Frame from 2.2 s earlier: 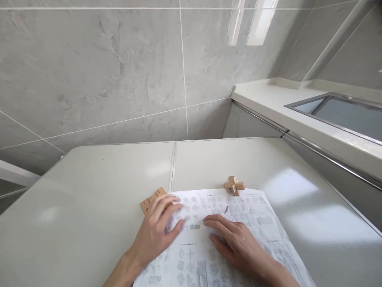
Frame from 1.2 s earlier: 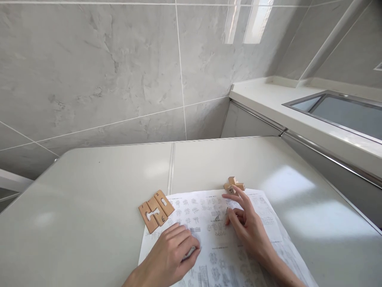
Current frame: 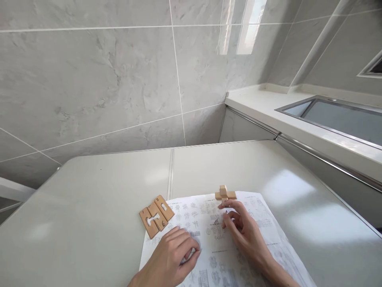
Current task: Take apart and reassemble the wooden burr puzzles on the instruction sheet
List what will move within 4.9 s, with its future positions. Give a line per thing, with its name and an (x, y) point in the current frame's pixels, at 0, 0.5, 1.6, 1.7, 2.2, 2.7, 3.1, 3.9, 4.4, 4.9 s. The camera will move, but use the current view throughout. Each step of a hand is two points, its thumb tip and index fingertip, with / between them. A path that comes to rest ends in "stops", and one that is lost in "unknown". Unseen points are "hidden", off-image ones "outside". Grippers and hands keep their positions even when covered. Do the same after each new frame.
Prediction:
pale notched wooden burr piece: (225, 195) (201, 231) (200, 268) (199, 269) (199, 268) (198, 266) (199, 266) (199, 261) (198, 259) (197, 254)
left hand: (197, 248)/(196, 258) (198, 265)/(197, 223) outside/(210, 250) outside/(212, 252) outside/(210, 250) outside/(207, 246) outside/(206, 244) (213, 283)/(199, 236) (213, 282)/(198, 234) (212, 272)/(198, 233)
right hand: (224, 213)/(222, 208) (212, 255)/(203, 257) (203, 281)/(216, 284) (202, 282)/(218, 282) (202, 273)/(217, 278) (207, 265)/(211, 274) (207, 259)/(207, 269) (203, 254)/(199, 248) (204, 253)/(201, 246) (206, 252)/(202, 243)

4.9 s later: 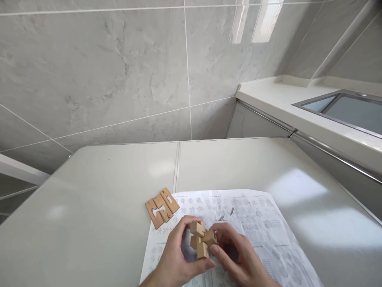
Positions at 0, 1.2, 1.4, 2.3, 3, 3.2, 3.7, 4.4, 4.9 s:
pale notched wooden burr piece: (202, 247) (191, 233) (192, 233) (202, 251) (205, 258) (205, 261) (207, 270) (207, 271) (199, 231)
pale notched wooden burr piece: (209, 238) (205, 245) (211, 230) (202, 220) stops
pale notched wooden burr piece: (196, 229) (194, 223) (195, 223) (204, 235) (206, 240) (208, 245) (215, 251) (228, 250) (216, 216)
left hand: (217, 267)/(202, 226) (196, 237)/(195, 214) (196, 238)/(194, 214) (213, 272)/(208, 226) outside/(212, 231) outside/(212, 233) outside/(216, 241) outside/(217, 244) (209, 247)/(200, 214)
right hand: (211, 246)/(207, 236) (214, 249)/(211, 249) (217, 234)/(215, 233) (215, 244)/(209, 239) (215, 251)/(208, 251) (219, 250)/(212, 258) (227, 253)/(226, 269) (236, 238)/(238, 267) (221, 223)/(223, 231)

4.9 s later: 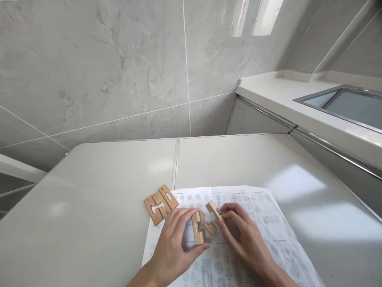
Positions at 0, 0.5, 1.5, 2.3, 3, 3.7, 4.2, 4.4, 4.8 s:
pale notched wooden burr piece: (198, 228) (196, 228) (192, 239) (185, 247) (174, 244) (166, 240) stops
pale notched wooden burr piece: (208, 226) (208, 226) (198, 236) (187, 239) (175, 234) (165, 231) stops
pale notched wooden burr piece: (215, 212) (213, 217) (205, 234) (190, 230) (177, 226) (166, 222) stops
left hand: (208, 243)/(198, 211) (204, 238)/(197, 213) (207, 244)/(205, 215) (190, 230)/(200, 218) (177, 223)/(193, 214) (136, 184)/(136, 184) (140, 184)/(139, 184) stops
right hand: (220, 220)/(221, 227) (218, 223)/(221, 228) (212, 242)/(199, 232) (214, 240)/(199, 225) (213, 238)/(199, 226) (215, 237)/(202, 231) (217, 232)/(209, 238) stops

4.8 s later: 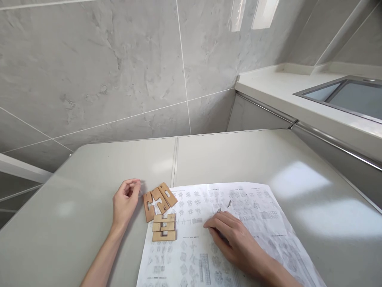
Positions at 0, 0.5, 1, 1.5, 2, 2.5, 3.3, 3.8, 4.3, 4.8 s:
brown notched wooden slat: (149, 207) (149, 207) (149, 207) (149, 207) (149, 207) (149, 207) (149, 211) (155, 207) (171, 201) (190, 203)
brown notched wooden slat marked 3: (161, 200) (161, 200) (161, 200) (161, 200) (161, 200) (161, 200) (161, 200) (162, 199) (177, 192) (198, 197)
brown wooden slat with oval slot: (168, 195) (168, 195) (168, 195) (168, 195) (168, 195) (168, 195) (168, 195) (169, 193) (184, 188) (206, 187)
left hand: (140, 183)/(140, 183) (140, 183)/(139, 183) (141, 183)/(140, 183) (141, 183)/(140, 183) (141, 183)/(141, 183) (147, 184)/(146, 185) (145, 187)/(151, 184) (146, 185)/(152, 180) (170, 176)/(171, 171) (200, 180)/(195, 165)
right hand: (214, 228)/(206, 233) (214, 227)/(205, 232) (214, 228)/(205, 233) (214, 228)/(206, 233) (214, 228)/(206, 233) (214, 228)/(205, 233) (213, 228)/(205, 232) (213, 228)/(206, 233) (214, 227)/(206, 232) (218, 221)/(209, 223)

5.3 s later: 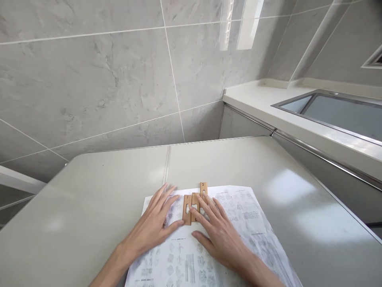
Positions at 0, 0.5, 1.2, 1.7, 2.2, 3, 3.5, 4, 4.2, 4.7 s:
pale notched wooden burr piece: (155, 235) (157, 230) (151, 224) stops
pale notched wooden burr piece: (156, 226) (157, 220) (150, 217) stops
pale notched wooden burr piece: (158, 217) (160, 211) (152, 208) stops
brown notched wooden slat: (187, 210) (186, 211) (189, 217) (188, 222) (186, 220) stops
brown notched wooden slat marked 3: (196, 205) (196, 205) (197, 205) (200, 211) (201, 212) (201, 220) (202, 208) (211, 206) (209, 210) (203, 223)
brown wooden slat with oval slot: (204, 192) (204, 193) (204, 195) (207, 202) (209, 205) (207, 206) (202, 224) (188, 204) (186, 200) (194, 204)
left hand: (181, 219)/(182, 196) (166, 227)/(165, 205) (197, 233)/(197, 205) (195, 229)/(195, 202) (206, 230)/(198, 195) (205, 229)/(196, 197) (211, 241)/(205, 207) (183, 204)/(189, 198) (181, 200)/(187, 195) (190, 208)/(199, 199)
right hand: (196, 229)/(188, 208) (197, 230)/(188, 214) (202, 222)/(192, 217) (211, 213)/(203, 211) (214, 210)/(208, 203) (209, 206)/(205, 210) (199, 222)/(198, 228) (209, 203)/(205, 199) (207, 207)/(202, 199) (199, 216)/(197, 230)

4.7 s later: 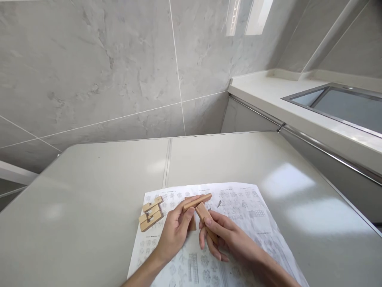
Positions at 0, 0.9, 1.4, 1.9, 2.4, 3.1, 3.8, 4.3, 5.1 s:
right hand: (204, 215)/(201, 229) (206, 214)/(203, 229) (204, 219)/(204, 234) (202, 221)/(206, 236) (204, 222)/(210, 239) (206, 221)/(214, 238) (206, 220)/(213, 238) (207, 220)/(213, 237) (207, 220)/(211, 237)

